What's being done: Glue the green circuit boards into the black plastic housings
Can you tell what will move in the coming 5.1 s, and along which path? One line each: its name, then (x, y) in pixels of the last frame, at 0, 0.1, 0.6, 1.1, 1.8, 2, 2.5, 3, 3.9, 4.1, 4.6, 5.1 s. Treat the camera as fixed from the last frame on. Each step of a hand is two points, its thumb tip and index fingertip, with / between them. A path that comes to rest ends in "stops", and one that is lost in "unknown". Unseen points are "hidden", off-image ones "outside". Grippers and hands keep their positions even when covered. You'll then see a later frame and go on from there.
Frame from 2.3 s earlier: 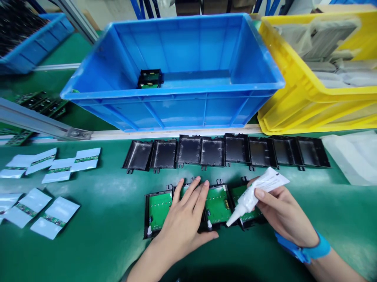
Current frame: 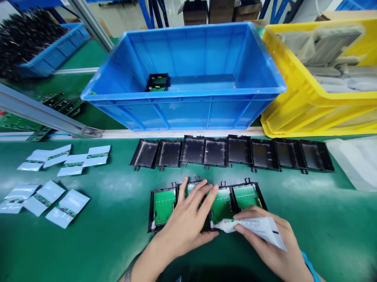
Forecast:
white glue tube: (252, 228) (256, 225) (258, 209) (258, 207) (249, 202) (229, 208) (201, 210) (196, 216) (194, 206) (194, 204) stops
left hand: (215, 225)/(219, 186) (216, 227)/(218, 186) (213, 234)/(216, 187) (205, 233)/(209, 184) (186, 230)/(187, 181) (187, 226)/(185, 180) (189, 227)/(185, 182) (190, 227)/(184, 182) (188, 222)/(183, 180) stops
right hand: (237, 224)/(236, 223) (240, 221)/(239, 222) (246, 208)/(245, 204) (248, 208)/(247, 202) (237, 202)/(237, 197) (213, 206)/(214, 205) (190, 211)/(188, 213) (188, 217)/(179, 214) (180, 210)/(182, 210) (182, 208)/(180, 208) (183, 206)/(182, 205) (183, 204)/(181, 205)

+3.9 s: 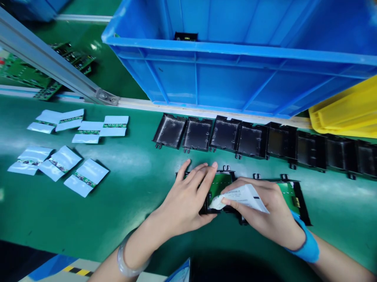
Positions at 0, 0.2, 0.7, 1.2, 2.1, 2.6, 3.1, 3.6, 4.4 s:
white glue tube: (240, 197) (241, 195) (241, 195) (240, 194) (239, 221) (260, 176) (253, 196) (246, 218) (246, 218)
right hand: (222, 199)/(223, 200) (223, 197)/(222, 197) (224, 195)/(223, 194) (224, 193)/(222, 194) (231, 204)/(217, 212) (251, 175)/(249, 172) unknown

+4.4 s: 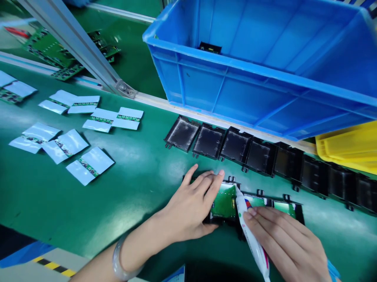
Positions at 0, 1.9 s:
white glue tube: (252, 233) (289, 194)
left hand: (217, 224)/(224, 173) (185, 233)/(186, 165)
right hand: (265, 238)/(242, 220) (266, 188)/(262, 186)

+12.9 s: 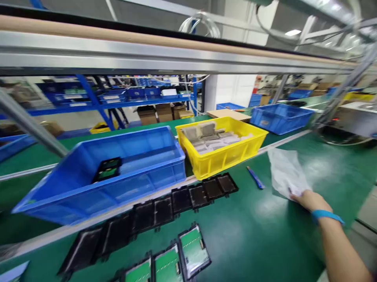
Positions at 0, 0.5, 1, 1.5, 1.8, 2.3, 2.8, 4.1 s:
white glue tube: hidden hidden (237, 190) (211, 220) (217, 219) (217, 228) (213, 245) (211, 244)
white foam wrapping bag: (287, 173) (259, 174) (259, 174) (259, 174) (259, 174) (259, 174) hidden hidden

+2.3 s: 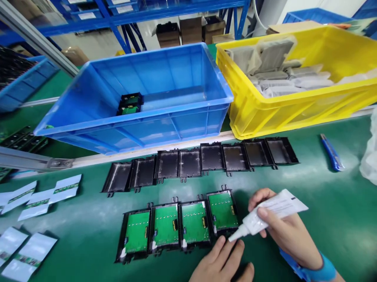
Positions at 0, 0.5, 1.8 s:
white glue tube: (268, 214) (259, 232) (253, 227)
right hand: (257, 207)/(252, 205) (240, 225)/(240, 225) (235, 225)/(235, 225)

